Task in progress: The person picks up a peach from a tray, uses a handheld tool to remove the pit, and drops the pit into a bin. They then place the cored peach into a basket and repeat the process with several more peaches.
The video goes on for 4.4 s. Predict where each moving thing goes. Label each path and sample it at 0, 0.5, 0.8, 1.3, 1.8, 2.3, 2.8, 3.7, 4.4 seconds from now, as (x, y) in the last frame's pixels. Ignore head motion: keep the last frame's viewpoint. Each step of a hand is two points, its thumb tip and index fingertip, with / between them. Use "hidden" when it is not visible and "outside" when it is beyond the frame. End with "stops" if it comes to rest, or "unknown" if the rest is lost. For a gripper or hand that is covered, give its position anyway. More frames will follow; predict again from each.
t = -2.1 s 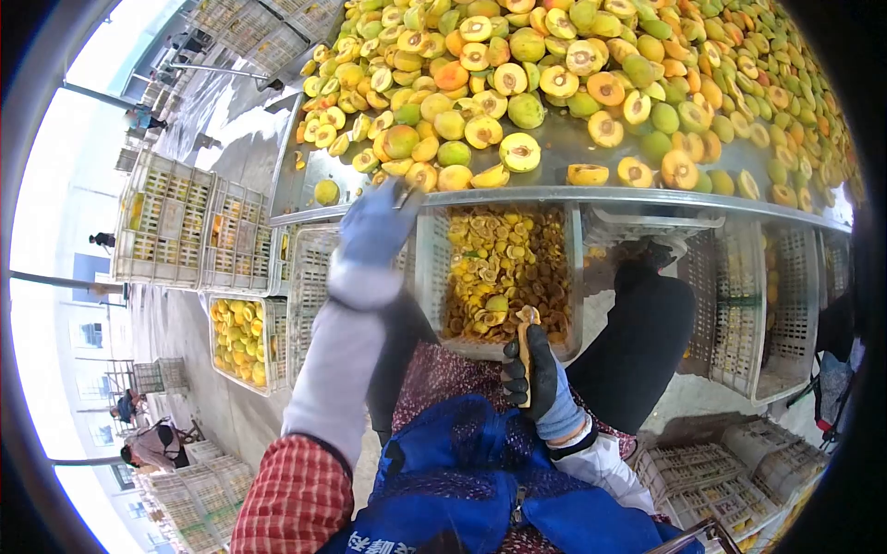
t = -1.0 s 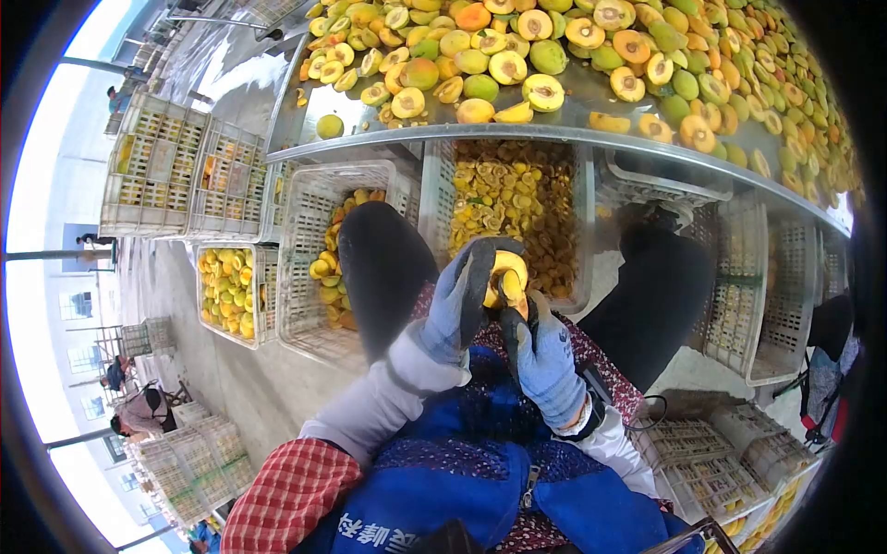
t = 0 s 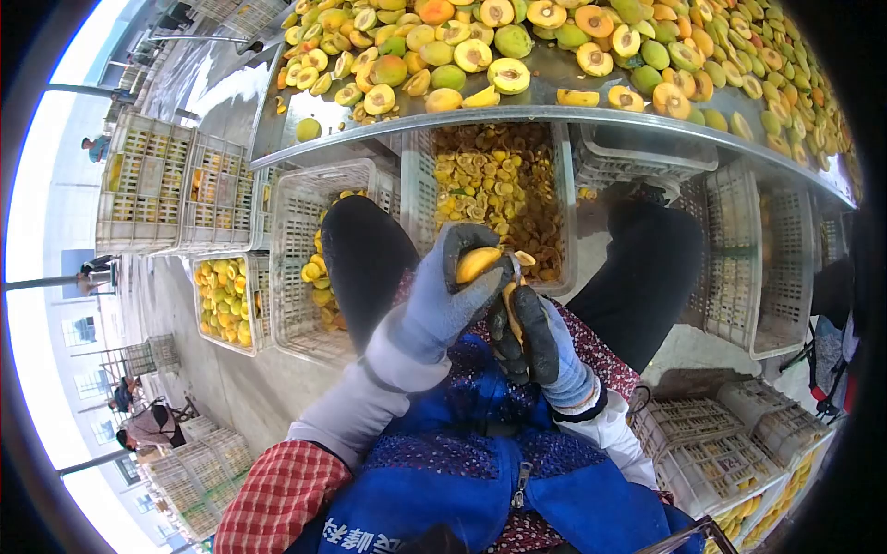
wooden-handled pitting tool: (513, 298) (499, 298) (500, 298) (508, 298) (510, 304) (512, 305) (507, 288) (537, 250) (500, 270)
yellow peach half: (480, 263) (488, 272) (498, 271) (504, 267) (517, 276) (519, 269) (354, 248) hidden hidden
orange-yellow peach half: (443, 101) (443, 101) (443, 101) (443, 101) (443, 101) (443, 101) (443, 101) (444, 87) (493, 234)
left hand: (497, 267)/(486, 236) (460, 242)/(491, 241) (477, 255)/(497, 243) (485, 269)/(493, 237) (505, 264)/(515, 246) (513, 239)/(533, 250) (343, 237)/(336, 223) (452, 107)/(441, 83) (478, 227)/(488, 209)
right hand: (523, 296)/(496, 310) (500, 325)/(510, 285) (494, 330)/(509, 287) (496, 330)/(513, 286) (493, 335)/(501, 300) (529, 293)/(511, 332) (524, 278)/(502, 313) (548, 233)/(519, 256) (494, 302)/(509, 261)

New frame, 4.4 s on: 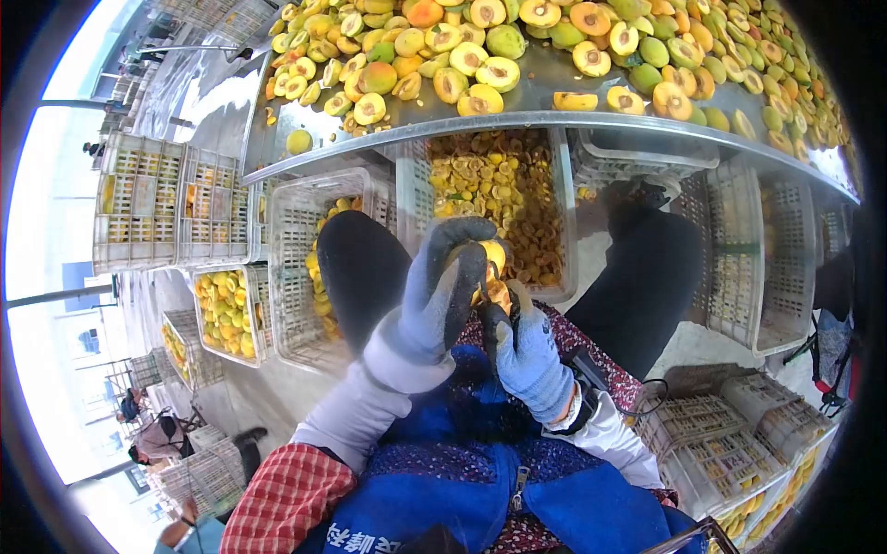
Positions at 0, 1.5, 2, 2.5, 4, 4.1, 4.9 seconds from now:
wooden-handled pitting tool: (498, 292) (548, 273) (515, 301) (520, 311) (524, 296) (519, 297) (507, 267)
orange-yellow peach half: (489, 260) (493, 292) (483, 271) (493, 291) (462, 274) (449, 277) hidden
left hand: (473, 255)/(483, 232) (489, 265)/(505, 250) (480, 256)/(487, 245) (471, 268)/(489, 245) (424, 234)/(469, 241) (407, 238)/(456, 242) (376, 162)/(363, 152)
right hand: (492, 325)/(507, 282) (519, 289)/(521, 270) (513, 326)/(525, 291) (511, 340)/(527, 297) (541, 280)/(514, 310) (537, 278)/(504, 307) (515, 269)/(499, 289)

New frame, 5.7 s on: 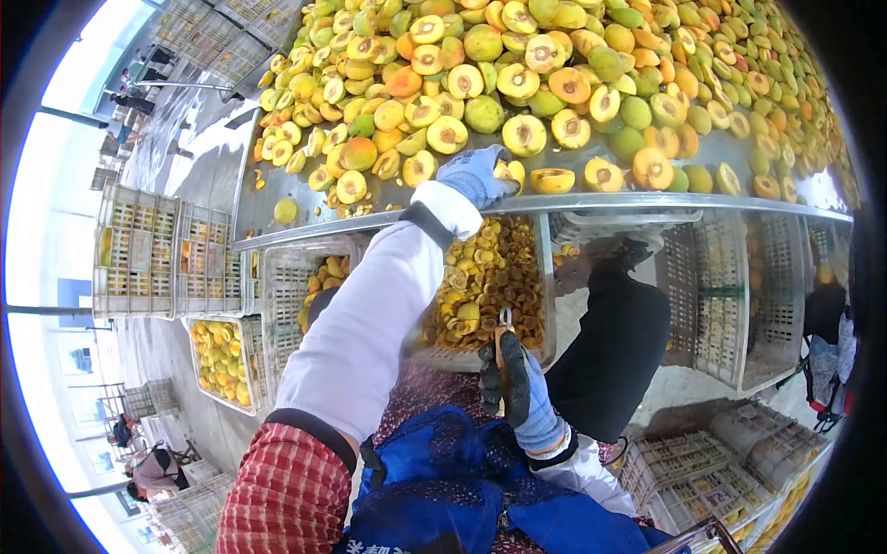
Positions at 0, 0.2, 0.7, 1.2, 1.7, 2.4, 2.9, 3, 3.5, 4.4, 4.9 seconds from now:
wooden-handled pitting tool: (502, 341) (531, 327) (479, 365) (469, 387) (483, 390) (481, 413) (475, 414) (473, 414) (470, 408) (496, 358) (476, 344)
yellow peach half: (509, 175) (503, 174) (467, 344) (468, 366) (473, 373) (487, 386) (482, 382) (478, 374) (281, 347) (359, 373) hidden
left hand: (515, 188)/(495, 154) (513, 187)/(491, 156) (438, 324)/(467, 307) (454, 348)/(468, 338) (450, 362)/(467, 341) (477, 367)/(498, 354) (477, 371)/(491, 355) (456, 348)/(477, 346) (259, 329)/(288, 323) (321, 361)/(339, 335) (292, 262)/(282, 253)
right hand: (513, 336)/(491, 354) (538, 329)/(514, 344) (481, 391)/(491, 367) (464, 411)/(478, 375) (474, 412)/(492, 375) (498, 404)/(472, 433) (491, 398)/(472, 436) (490, 399)/(473, 435) (482, 393)/(458, 422) (469, 368)/(474, 363) (468, 349)/(469, 359)

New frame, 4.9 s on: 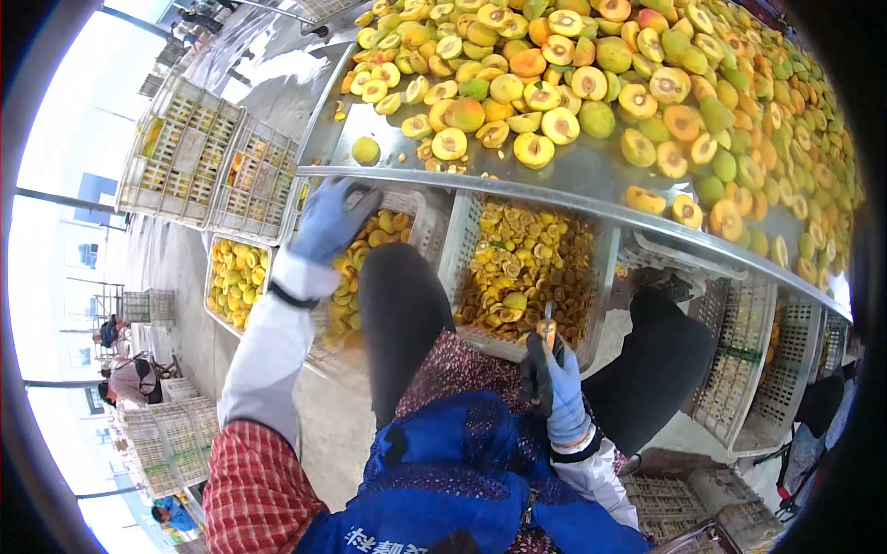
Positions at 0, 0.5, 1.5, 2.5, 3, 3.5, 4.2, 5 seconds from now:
wooden-handled pitting tool: (546, 332) (572, 308) (587, 324) (586, 350) (525, 373) (525, 381) (536, 406) (554, 386)
golden peach half: hidden hidden (546, 105) (536, 347) (499, 349) (520, 364) (529, 362) (494, 353)
left hand: (378, 199)/(366, 187) (595, 22)/outside (564, 132)/(564, 85) (538, 362)/(536, 310) (500, 335)/(512, 318) (513, 345)/(525, 334) (542, 366)/(556, 349) (476, 320)/(505, 332)
right hand: (538, 336)/(534, 346) (562, 313)/(554, 324) (574, 337)/(562, 345) (567, 369)/(574, 334) (529, 397)/(551, 362) (515, 406)/(537, 377) (552, 392)/(523, 420) (572, 378)/(536, 399)

